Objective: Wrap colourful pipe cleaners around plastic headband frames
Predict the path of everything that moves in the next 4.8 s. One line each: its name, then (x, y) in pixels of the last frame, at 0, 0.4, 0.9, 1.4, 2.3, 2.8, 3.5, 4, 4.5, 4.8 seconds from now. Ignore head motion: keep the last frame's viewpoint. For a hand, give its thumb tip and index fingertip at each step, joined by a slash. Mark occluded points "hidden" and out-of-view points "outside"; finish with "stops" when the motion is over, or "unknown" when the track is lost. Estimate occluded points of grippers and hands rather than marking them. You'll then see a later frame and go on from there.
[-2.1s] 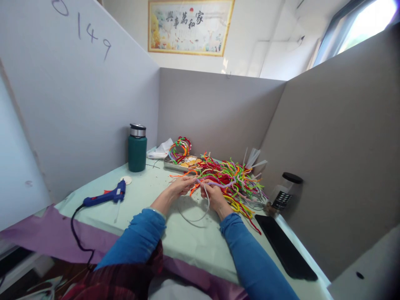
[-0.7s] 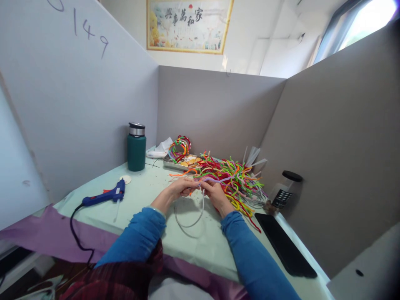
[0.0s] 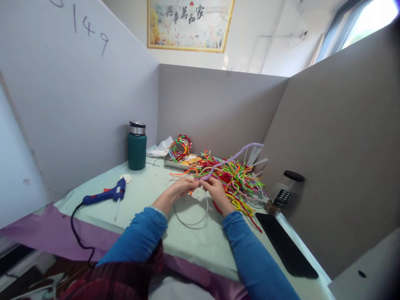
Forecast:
light purple pipe cleaner: (230, 160) (231, 173) (197, 222) (203, 208) (214, 154) (214, 150) (219, 211) (189, 227) (191, 229) (192, 229)
left hand: (202, 183)/(199, 187) (201, 183)/(199, 188) (197, 183)/(190, 184) (198, 181)/(191, 184) (202, 184)/(197, 186) (203, 187)/(197, 188) (197, 177)/(193, 182) (200, 179)/(198, 180) (202, 183)/(197, 183) (203, 183)/(197, 184)

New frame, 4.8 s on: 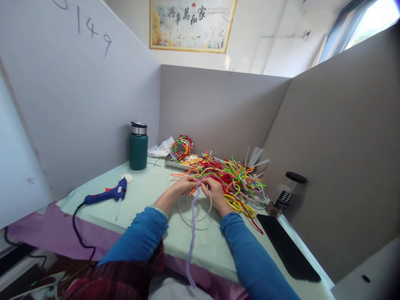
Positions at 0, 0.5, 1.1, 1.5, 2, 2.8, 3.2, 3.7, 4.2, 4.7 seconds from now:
white plastic headband frame: (210, 208) (210, 206) (209, 206) (212, 207) (210, 206) (210, 209) (211, 209) (209, 213) (207, 216) (206, 216)
light purple pipe cleaner: (193, 230) (194, 229) (192, 227) (203, 222) (203, 225) (204, 175) (203, 173) (207, 152) (196, 150) (171, 209)
right hand: (201, 183)/(199, 185) (201, 182)/(200, 185) (195, 185)/(198, 192) (199, 182)/(202, 188) (200, 186)/(201, 188) (206, 173)/(203, 183) (201, 177)/(200, 181) (202, 178)/(203, 179) (200, 181)/(199, 181) (199, 184)/(198, 185)

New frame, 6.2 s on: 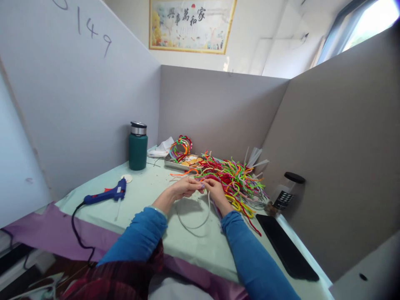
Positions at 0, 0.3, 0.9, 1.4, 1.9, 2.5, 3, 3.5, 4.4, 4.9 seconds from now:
light purple pipe cleaner: (215, 206) (206, 193) (208, 199) (204, 176) (207, 175) (204, 177) (202, 166) (197, 164) (214, 194) (201, 212)
left hand: (203, 186)/(202, 191) (200, 177)/(199, 185) (207, 189)/(204, 189) (204, 189)/(202, 188) (203, 189)/(198, 192) (202, 190)/(198, 192) (198, 181)/(192, 185) (201, 181)/(197, 185) (201, 182)/(197, 183) (204, 183)/(202, 187)
right hand: (202, 182)/(202, 184) (205, 179)/(204, 184) (202, 181)/(202, 183) (199, 182)/(200, 186) (202, 181)/(204, 184) (200, 182)/(203, 185) (197, 189)/(197, 190) (199, 190)/(193, 187) (196, 189)/(195, 193) (199, 184)/(199, 188)

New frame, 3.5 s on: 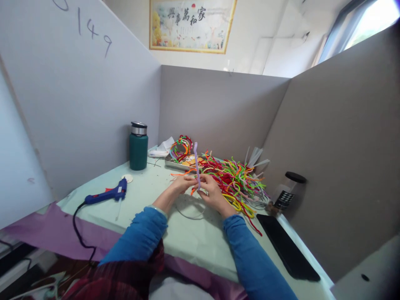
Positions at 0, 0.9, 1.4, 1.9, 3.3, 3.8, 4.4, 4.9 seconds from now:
white plastic headband frame: (204, 214) (207, 206) (210, 208) (211, 212) (206, 216) (206, 216) (207, 216) (210, 211)
light purple pipe cleaner: (197, 164) (214, 193) (201, 212) (194, 203) (191, 175) stops
left hand: (201, 181)/(198, 185) (202, 182)/(197, 183) (204, 183)/(203, 186) (207, 190)/(205, 192) (200, 182)/(200, 181) (199, 180)/(199, 180) (203, 179)/(200, 181) (203, 187)/(202, 190)
right hand: (199, 190)/(194, 187) (196, 189)/(196, 193) (199, 184)/(200, 187) (204, 181)/(201, 178) (202, 182)/(201, 181) (201, 182)/(200, 179) (207, 180)/(203, 176) (202, 180)/(200, 182)

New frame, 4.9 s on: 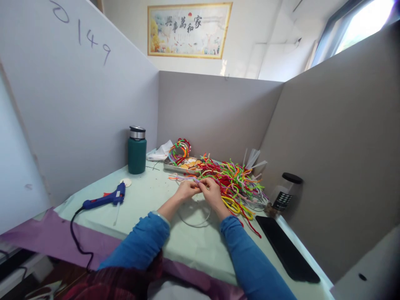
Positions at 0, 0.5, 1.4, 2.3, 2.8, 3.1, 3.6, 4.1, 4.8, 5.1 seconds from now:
white plastic headband frame: (209, 214) (205, 218) (201, 218) (204, 204) (202, 206) (212, 212) (211, 214) (203, 221) (207, 213) (208, 208)
light purple pipe cleaner: (188, 179) (186, 178) (176, 199) (177, 201) (202, 185) (213, 202) (202, 186) (197, 186) (193, 195) (197, 204)
left hand: (202, 190)/(200, 193) (200, 188)/(197, 192) (199, 186)/(196, 187) (200, 180)/(198, 186) (200, 183)/(201, 188) (202, 186)/(203, 188) (205, 189)/(203, 192) (200, 185)/(195, 188) stops
right hand: (200, 183)/(198, 185) (198, 184)/(194, 184) (195, 195)/(193, 198) (194, 189)/(195, 192) (202, 184)/(203, 188) (205, 183)/(206, 185) (202, 182)/(202, 183) (195, 191)/(192, 193) (211, 177)/(208, 183) (199, 189)/(197, 192)

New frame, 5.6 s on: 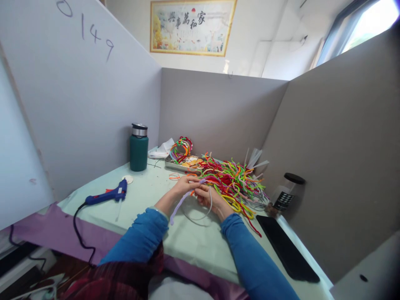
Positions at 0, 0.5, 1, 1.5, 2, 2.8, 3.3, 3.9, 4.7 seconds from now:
white plastic headband frame: (210, 207) (211, 206) (213, 208) (212, 209) (213, 213) (210, 214) (206, 217) (208, 208) (211, 212)
light purple pipe cleaner: (184, 197) (184, 184) (186, 197) (202, 184) (197, 166) (185, 172) (177, 198) (180, 198) (204, 189)
left hand: (203, 185)/(203, 183) (202, 183)/(203, 182) (205, 183)/(205, 189) (204, 185)/(205, 187) (206, 188)/(206, 187) (203, 189)/(199, 194) (200, 186)/(195, 190) (204, 183)/(201, 187) (205, 188)/(203, 194)
right hand: (195, 191)/(195, 190) (195, 189)/(196, 188) (200, 183)/(201, 186) (207, 177)/(204, 178) (204, 179)/(205, 182) (198, 185)/(196, 187) (193, 193)/(191, 194) (198, 189)/(198, 189) (203, 185)/(200, 182)

